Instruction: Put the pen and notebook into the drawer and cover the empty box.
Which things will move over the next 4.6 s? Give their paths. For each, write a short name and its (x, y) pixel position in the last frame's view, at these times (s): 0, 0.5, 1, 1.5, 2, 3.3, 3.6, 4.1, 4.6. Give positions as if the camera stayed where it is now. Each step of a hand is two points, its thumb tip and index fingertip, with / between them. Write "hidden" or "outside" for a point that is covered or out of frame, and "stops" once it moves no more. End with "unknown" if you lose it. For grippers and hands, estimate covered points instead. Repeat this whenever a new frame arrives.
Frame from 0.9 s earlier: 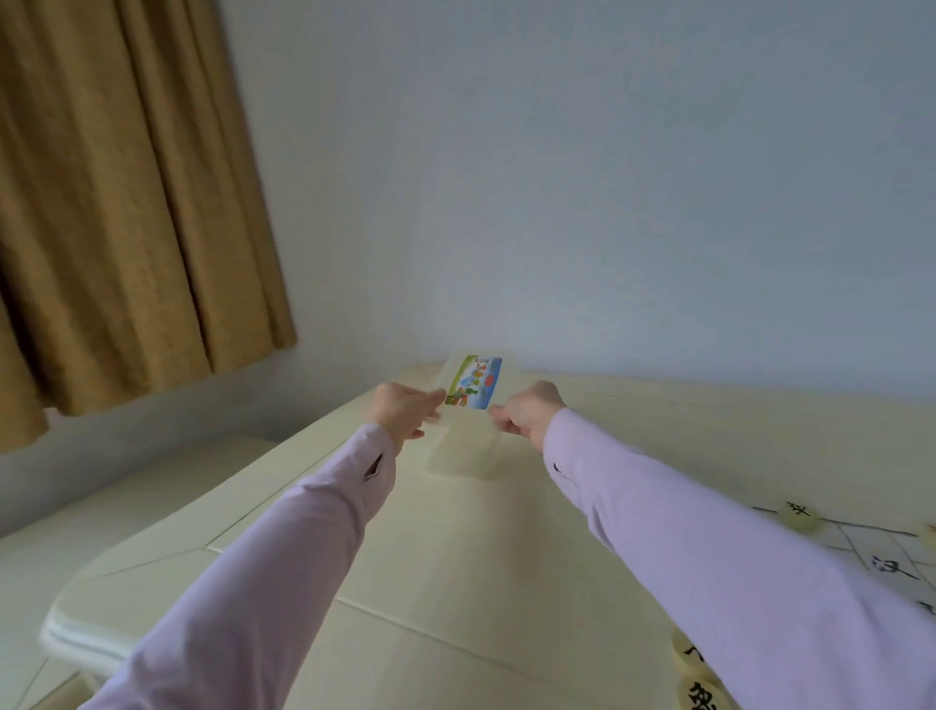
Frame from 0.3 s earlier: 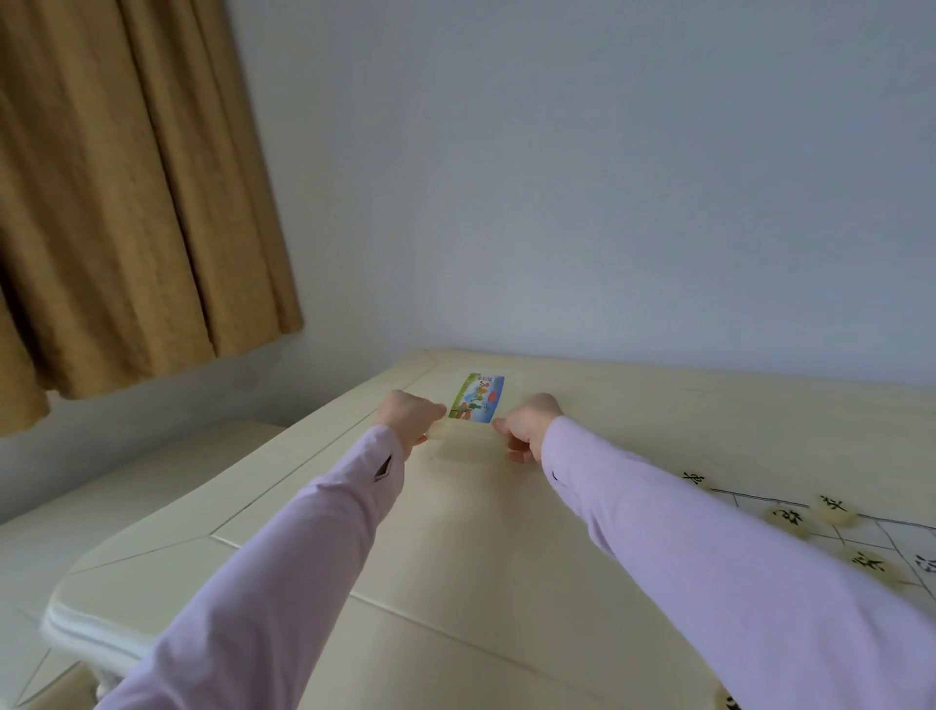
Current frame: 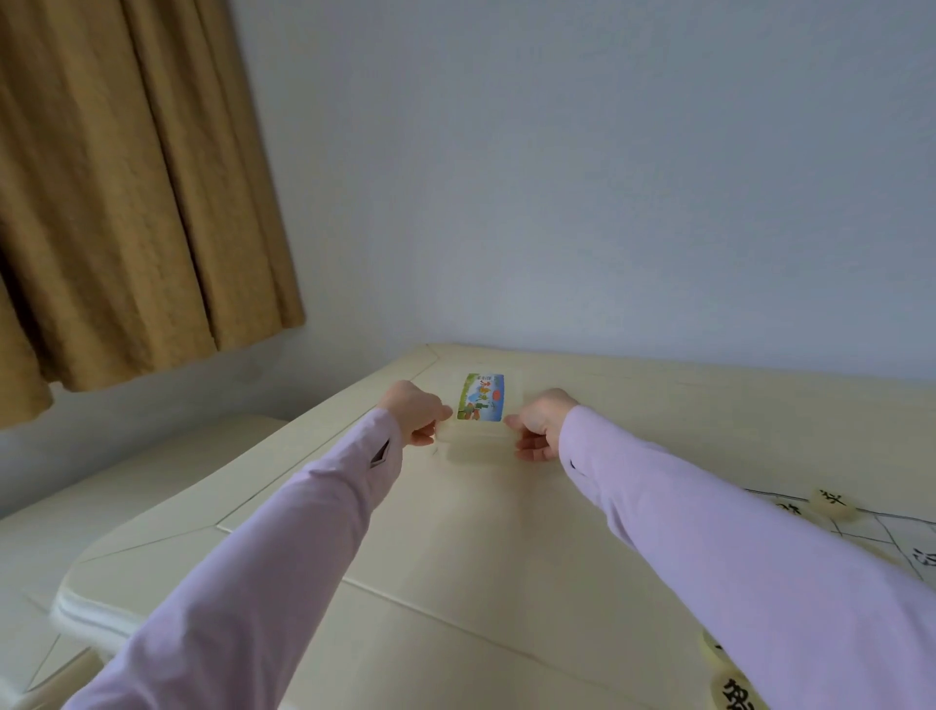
translucent plastic lid with cartoon sticker: (481, 398) (482, 399) (493, 406) (497, 412) (483, 431) (484, 422) (484, 422) (488, 423) (485, 401)
translucent plastic box: (480, 436) (484, 438) (500, 449) (506, 453) (488, 470) (485, 453) (486, 453) (488, 454) (486, 435)
left hand: (444, 413)/(436, 418) (444, 413)/(447, 419) (455, 428)/(455, 439) (466, 411)/(466, 407) (468, 411)/(434, 417) (442, 410)/(433, 407) (454, 404)/(446, 393) (451, 416)/(436, 415) (439, 415)/(437, 414)
right hand: (512, 429)/(520, 427) (503, 425)/(515, 420) (518, 430)/(525, 431) (529, 440)/(538, 427) (527, 439)/(543, 435) (552, 417)/(552, 418) (535, 418)/(546, 416) (527, 430)/(561, 417) (518, 404)/(521, 394)

